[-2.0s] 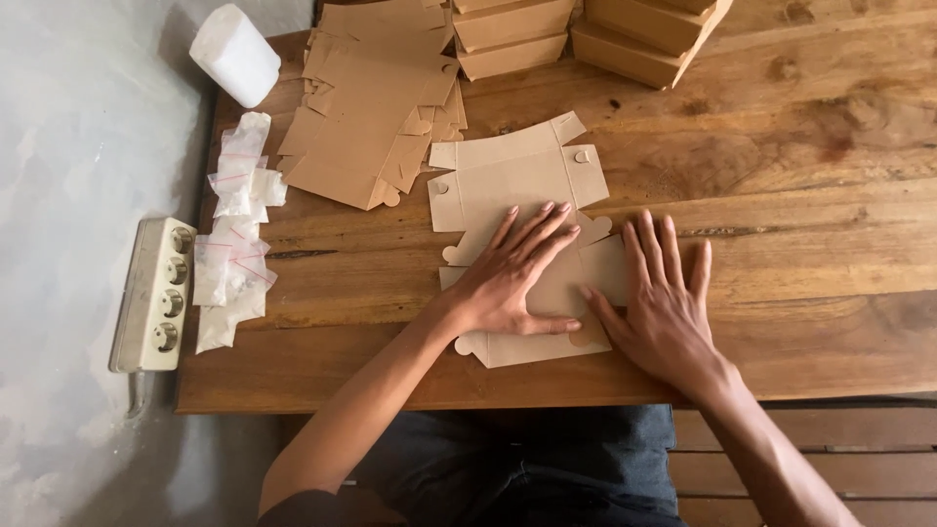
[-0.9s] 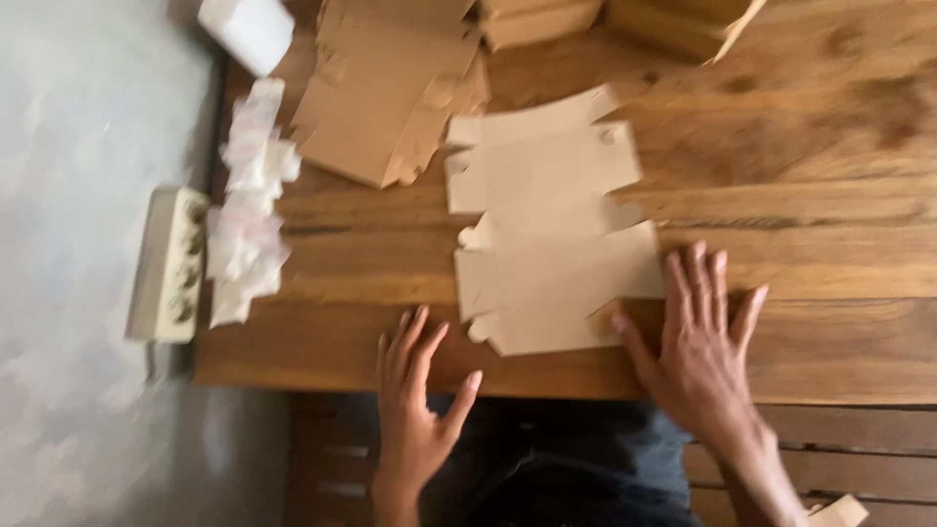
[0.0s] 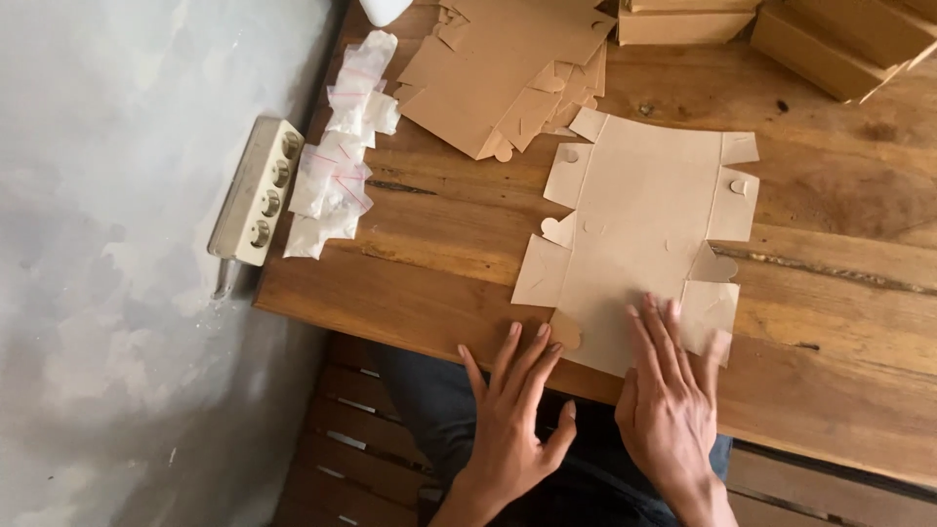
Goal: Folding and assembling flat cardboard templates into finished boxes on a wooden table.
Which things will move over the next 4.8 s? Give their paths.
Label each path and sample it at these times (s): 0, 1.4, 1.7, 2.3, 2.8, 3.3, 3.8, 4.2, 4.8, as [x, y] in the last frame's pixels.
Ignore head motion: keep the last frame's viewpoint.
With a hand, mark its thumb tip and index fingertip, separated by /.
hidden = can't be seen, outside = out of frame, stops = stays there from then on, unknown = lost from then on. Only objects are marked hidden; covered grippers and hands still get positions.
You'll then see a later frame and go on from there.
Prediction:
left hand: [572, 401]/[562, 346] [577, 304]/[526, 231] [559, 342]/[507, 276] [568, 306]/[506, 242] [553, 346]/[510, 277] [559, 317]/[505, 251] [564, 312]/[516, 243] [547, 340]/[502, 274] [582, 285]/[522, 214]
right hand: [642, 373]/[634, 306] [581, 355]/[574, 335] stops

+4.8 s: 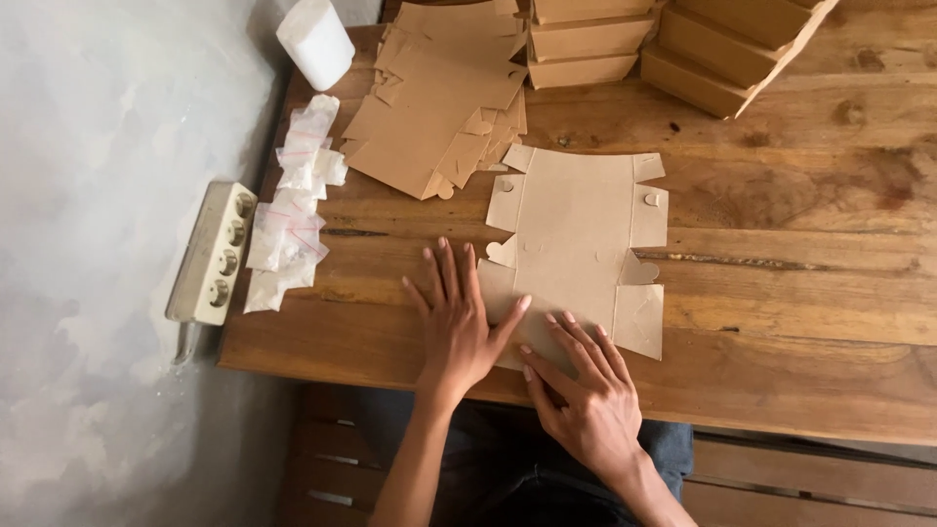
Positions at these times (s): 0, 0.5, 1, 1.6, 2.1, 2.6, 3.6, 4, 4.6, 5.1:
left hand: [527, 303]/[464, 245] [511, 352]/[462, 289] [509, 351]/[458, 291] [522, 333]/[474, 270] [510, 345]/[481, 286] [501, 343]/[518, 324] [506, 326]/[494, 316] [513, 330]/[507, 316] [564, 362]/[531, 308] [616, 385]/[588, 315]
right hand: [529, 365]/[520, 351] [531, 365]/[522, 347] [531, 365]/[521, 349] [533, 365]/[523, 346] [533, 368]/[524, 346] [621, 373]/[587, 360] [614, 343]/[633, 342] [610, 344]/[630, 335] [603, 343]/[618, 324] [616, 333]/[622, 320]

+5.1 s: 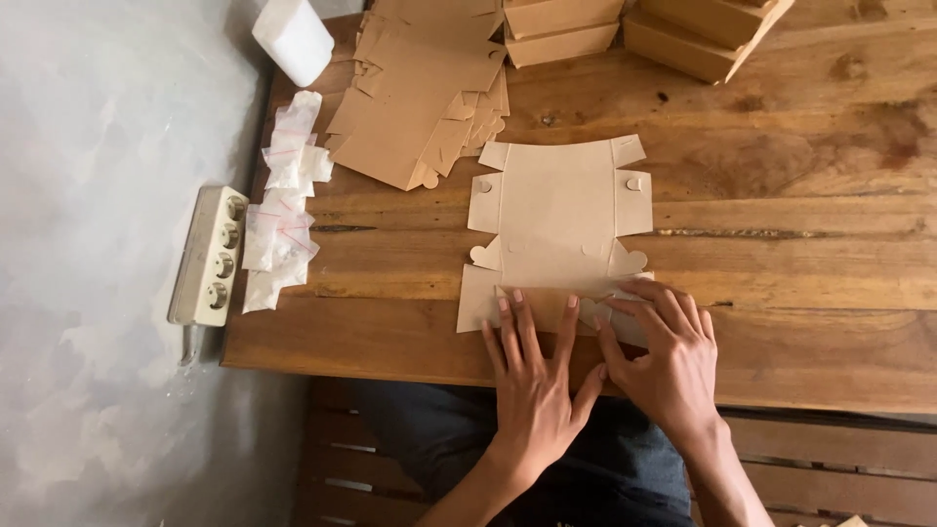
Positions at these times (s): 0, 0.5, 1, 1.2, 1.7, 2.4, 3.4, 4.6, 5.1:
right hand: [603, 315]/[608, 301] [607, 329]/[626, 295] [605, 268]/[652, 217] [600, 285]/[655, 228] [606, 333]/[661, 273] [599, 296]/[672, 235] [609, 271]/[681, 217] outside unknown

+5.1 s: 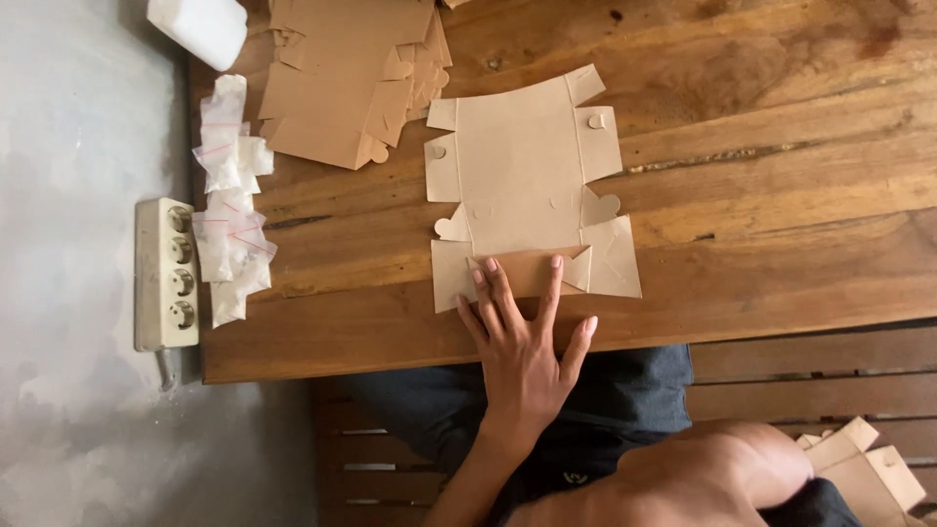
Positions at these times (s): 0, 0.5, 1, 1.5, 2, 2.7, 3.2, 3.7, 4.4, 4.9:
left hand: [594, 321]/[555, 258] [595, 322]/[556, 259] [599, 321]/[560, 257] [599, 323]/[561, 258] [599, 323]/[560, 258] [520, 330]/[490, 272] [476, 309]/[456, 259] [473, 265]/[407, 232] [476, 298]/[411, 260] [472, 269]/[403, 235]

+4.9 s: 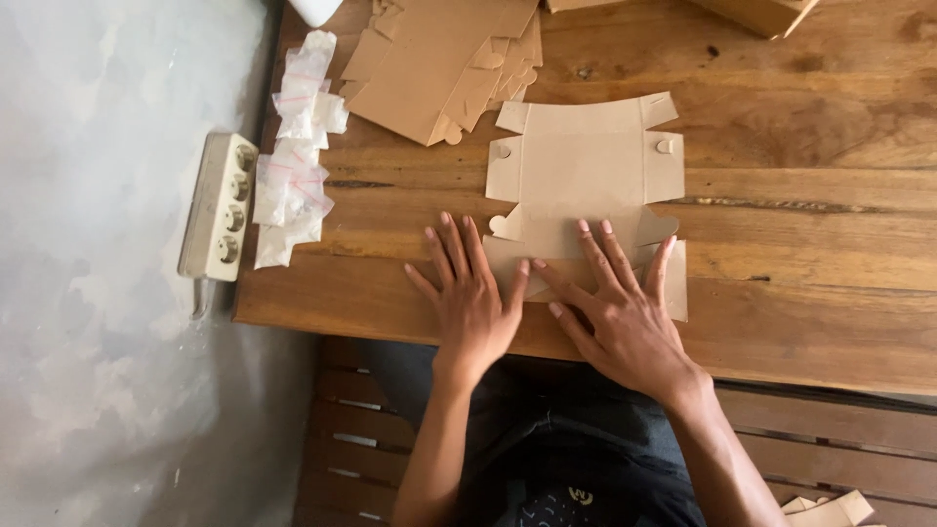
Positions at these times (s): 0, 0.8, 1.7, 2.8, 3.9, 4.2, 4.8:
flat cardboard box template: [584, 211] [586, 209] [586, 210] [588, 218] [585, 225] [614, 235] [641, 285]
left hand: [526, 261]/[463, 216] [527, 298]/[462, 246] [528, 282]/[467, 230] [565, 333]/[517, 258] [551, 329]/[558, 322] [647, 359]/[645, 357] [634, 313]/[631, 239]
right hand: [555, 308]/[532, 259] [556, 307]/[534, 259] [555, 306]/[535, 260] [636, 313]/[644, 263] [752, 321]/[774, 309] [736, 332]/[705, 322] [769, 296]/[744, 288]

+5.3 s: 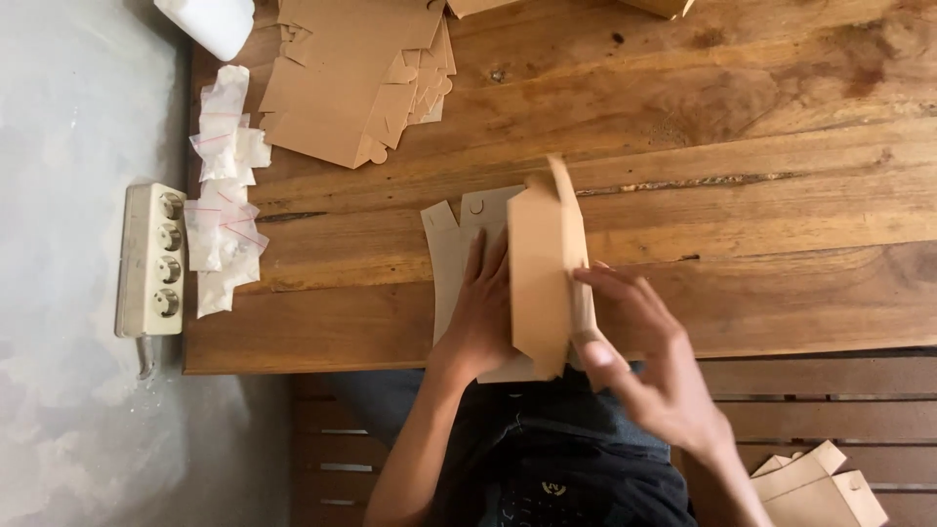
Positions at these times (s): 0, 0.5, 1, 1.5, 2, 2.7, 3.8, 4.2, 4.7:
left hand: [553, 318]/[552, 247] [472, 252]/[471, 194] [551, 277]/[539, 214] stops
right hand: [590, 349]/[579, 272] [538, 337]/[539, 287] [572, 321]/[633, 248] [565, 233]/[636, 170] [574, 285]/[631, 213] [566, 211]/[615, 143] [568, 260]/[601, 194] [566, 205]/[601, 144] [580, 314]/[612, 249]

